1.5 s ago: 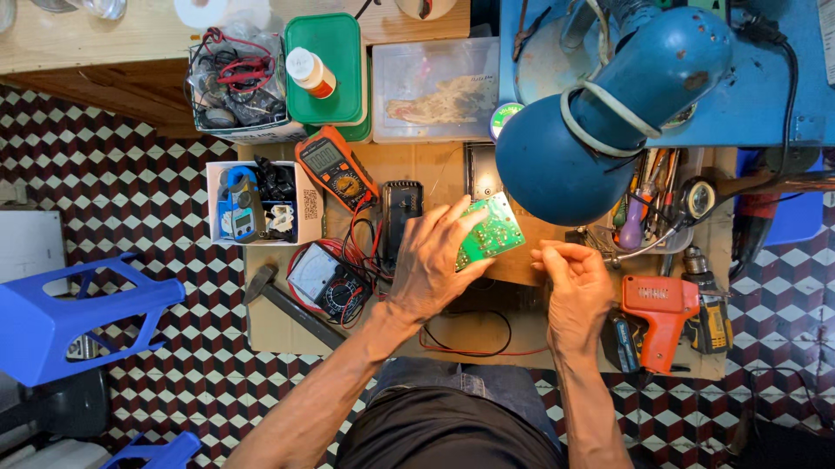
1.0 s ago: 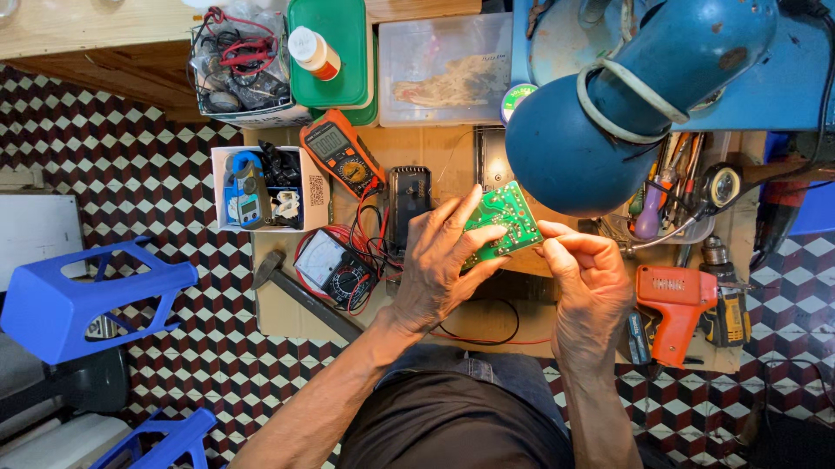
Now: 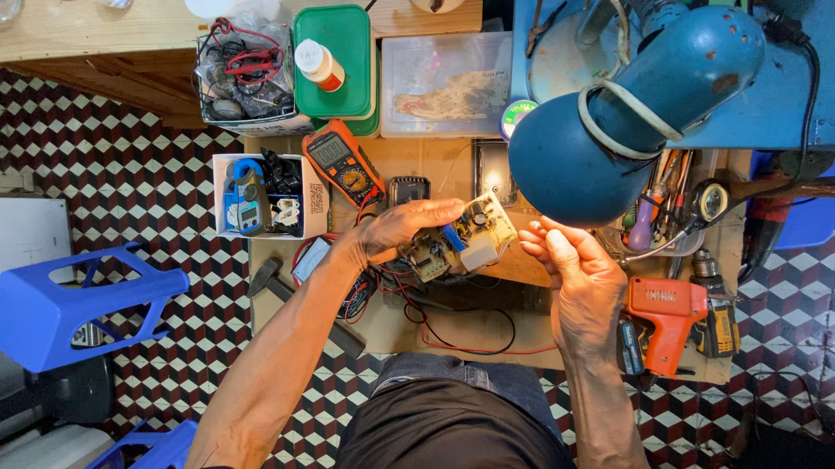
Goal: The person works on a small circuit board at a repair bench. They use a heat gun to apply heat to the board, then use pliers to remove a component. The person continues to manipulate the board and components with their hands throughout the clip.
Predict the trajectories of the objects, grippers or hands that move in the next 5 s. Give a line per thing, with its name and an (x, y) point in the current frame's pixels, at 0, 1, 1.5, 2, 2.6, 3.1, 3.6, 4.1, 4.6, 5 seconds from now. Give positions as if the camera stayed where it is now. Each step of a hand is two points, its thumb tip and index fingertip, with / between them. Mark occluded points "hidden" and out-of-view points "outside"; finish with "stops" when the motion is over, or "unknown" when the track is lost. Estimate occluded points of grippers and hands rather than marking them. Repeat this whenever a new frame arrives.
small circuit board: (459, 240) (467, 254) (469, 256) (468, 259) (471, 264) (480, 269) (486, 266) (484, 266) (479, 265) (462, 256)
left hand: (454, 211)/(472, 213) (479, 225)/(498, 236) (483, 228)/(501, 239) (477, 234)/(497, 238) (478, 240)/(505, 246) (491, 300)/(502, 258) (491, 305)/(499, 257) (491, 302)/(509, 263) (494, 299)/(514, 259) (482, 236)/(496, 236)
right hand: (553, 236)/(544, 221) (529, 245)/(532, 237) (527, 248)/(530, 241) (523, 257)/(527, 247) (527, 261)/(525, 249) (541, 274)/(540, 262) (547, 275)/(547, 263) (544, 276)/(544, 263) (545, 274)/(544, 263) (537, 248)/(538, 236)

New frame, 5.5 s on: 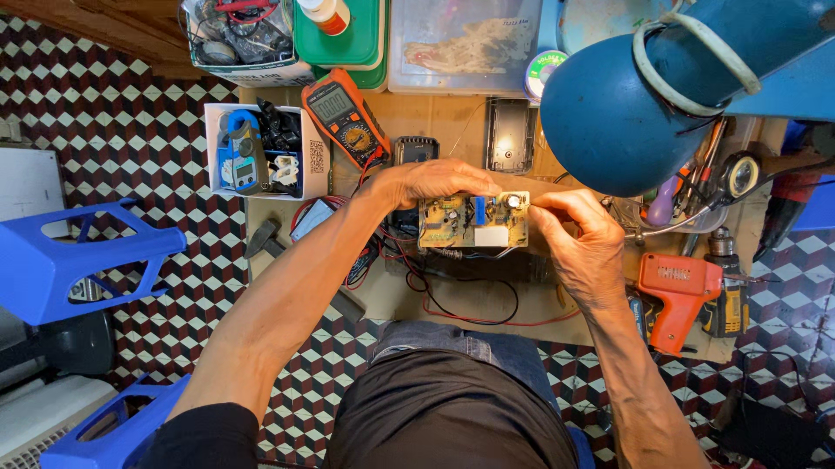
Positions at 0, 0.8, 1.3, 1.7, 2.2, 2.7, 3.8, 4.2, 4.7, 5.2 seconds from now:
right hand: (535, 212)/(540, 203) (528, 224)/(533, 214) (527, 231)/(529, 218) (525, 228)/(528, 216) (526, 228)/(526, 213) (532, 231)/(526, 216) (524, 224)/(527, 215) stops

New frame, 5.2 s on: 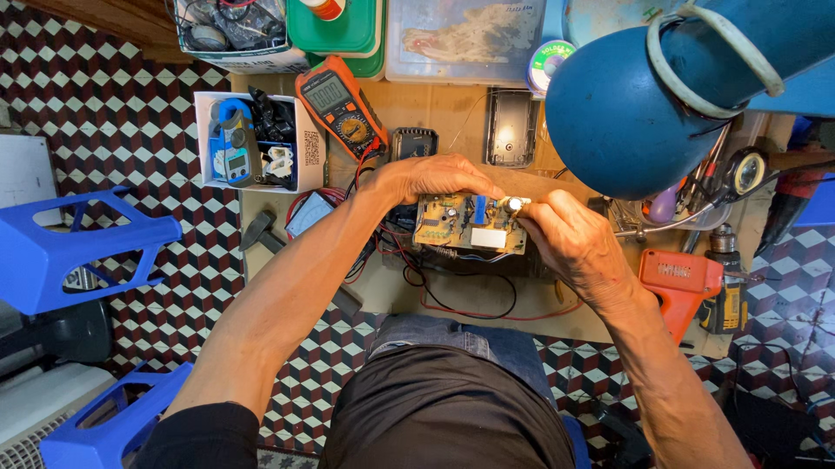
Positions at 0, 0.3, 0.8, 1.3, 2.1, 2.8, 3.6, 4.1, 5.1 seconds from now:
small circuit board: (470, 223) (470, 223) (476, 237) (477, 245) (485, 251) (490, 249) (493, 261) stops
left hand: (501, 194)/(504, 207) (502, 194)/(507, 206) (499, 207)/(504, 216) (495, 214)/(502, 226) (494, 216)/(504, 232) (487, 218)/(500, 231) (486, 227)/(504, 233) stops
right hand: (524, 225)/(529, 213) (524, 227)/(527, 215) (534, 238)/(527, 222) (536, 239)/(538, 224) (574, 236)/(564, 220) (570, 237)/(563, 225) (540, 229)/(535, 232) (535, 228)/(529, 238) (533, 223)/(529, 235)

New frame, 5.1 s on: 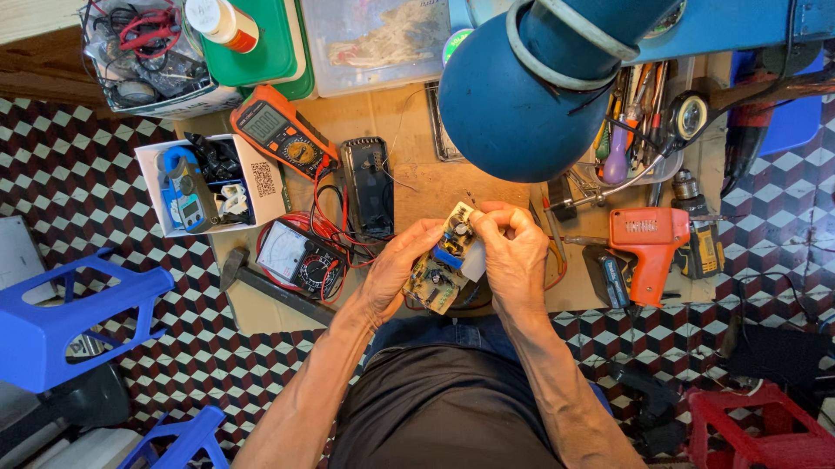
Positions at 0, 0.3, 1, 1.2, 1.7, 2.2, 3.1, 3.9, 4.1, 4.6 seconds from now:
small circuit board: (445, 258) (448, 259) (461, 262) (468, 266) (470, 258) stops
left hand: (434, 229)/(455, 230) (438, 229)/(458, 229) (444, 241)/(462, 236) (450, 255)/(465, 248) (453, 251)/(466, 242) (449, 255)/(463, 245) (449, 254)/(459, 244) (449, 252)/(464, 243) stops
right hand: (476, 214)/(476, 226) (479, 214)/(479, 224) (484, 227)/(487, 226) (491, 237)/(496, 232) stops

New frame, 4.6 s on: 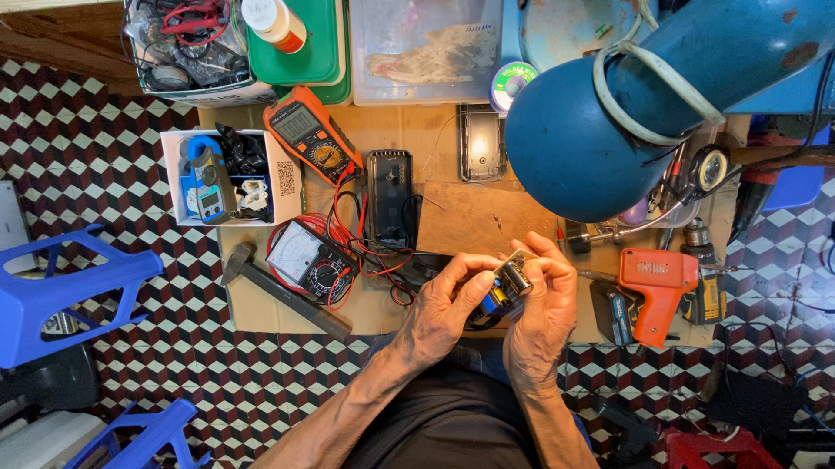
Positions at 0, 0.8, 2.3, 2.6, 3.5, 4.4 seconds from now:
small circuit board: (504, 287) (507, 288) (503, 288) (503, 289) (502, 290) (484, 287)
left hand: (486, 277)/(500, 268) (488, 280)/(499, 269) (485, 282)/(495, 270) (486, 280)/(496, 270) (486, 277)/(498, 268) (470, 266)/(488, 262)

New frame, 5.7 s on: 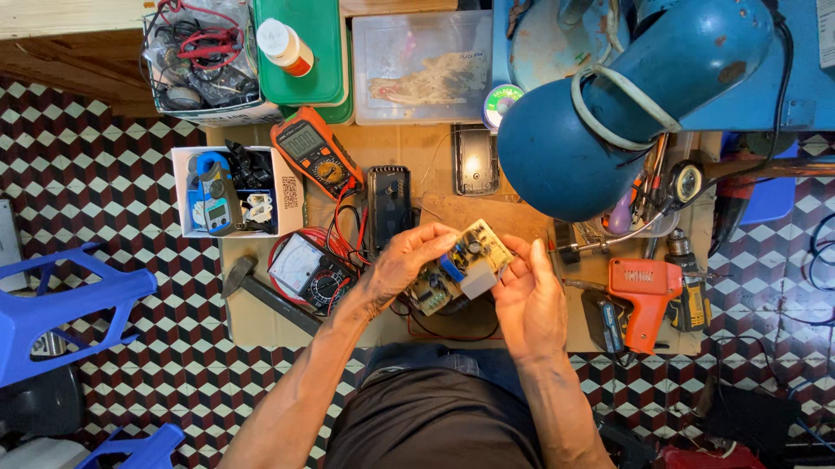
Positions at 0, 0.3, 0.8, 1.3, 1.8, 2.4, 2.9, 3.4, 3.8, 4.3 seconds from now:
small circuit board: (459, 268) (443, 229) (458, 227) (451, 227) stops
yellow-handled needle-nose pliers: hidden hidden hidden hidden (593, 326) (556, 287) (557, 303) (612, 340) (561, 327) (549, 321)
tiny electronic component with wire leads: hidden hidden hidden (523, 300) (509, 328) (504, 319) (525, 325) (523, 285) (528, 262) (530, 268)
left hand: (449, 240)/(464, 244) (446, 199)/(456, 204) (469, 196)/(472, 183) (510, 316)/(511, 294) (502, 340)/(501, 325) (495, 333)/(495, 318) (512, 339)/(513, 325) (512, 303)/(513, 279) (514, 273)/(514, 259) (522, 278)/(521, 268)
right hand: (542, 247)/(506, 239) (560, 249)/(528, 233) (574, 284)/(558, 258) (558, 307)/(550, 295) (524, 339)/(510, 324) (550, 304)/(560, 286) (552, 298)/(559, 301) (625, 367)/(599, 351) (579, 347)/(540, 326) (570, 338)/(526, 323)

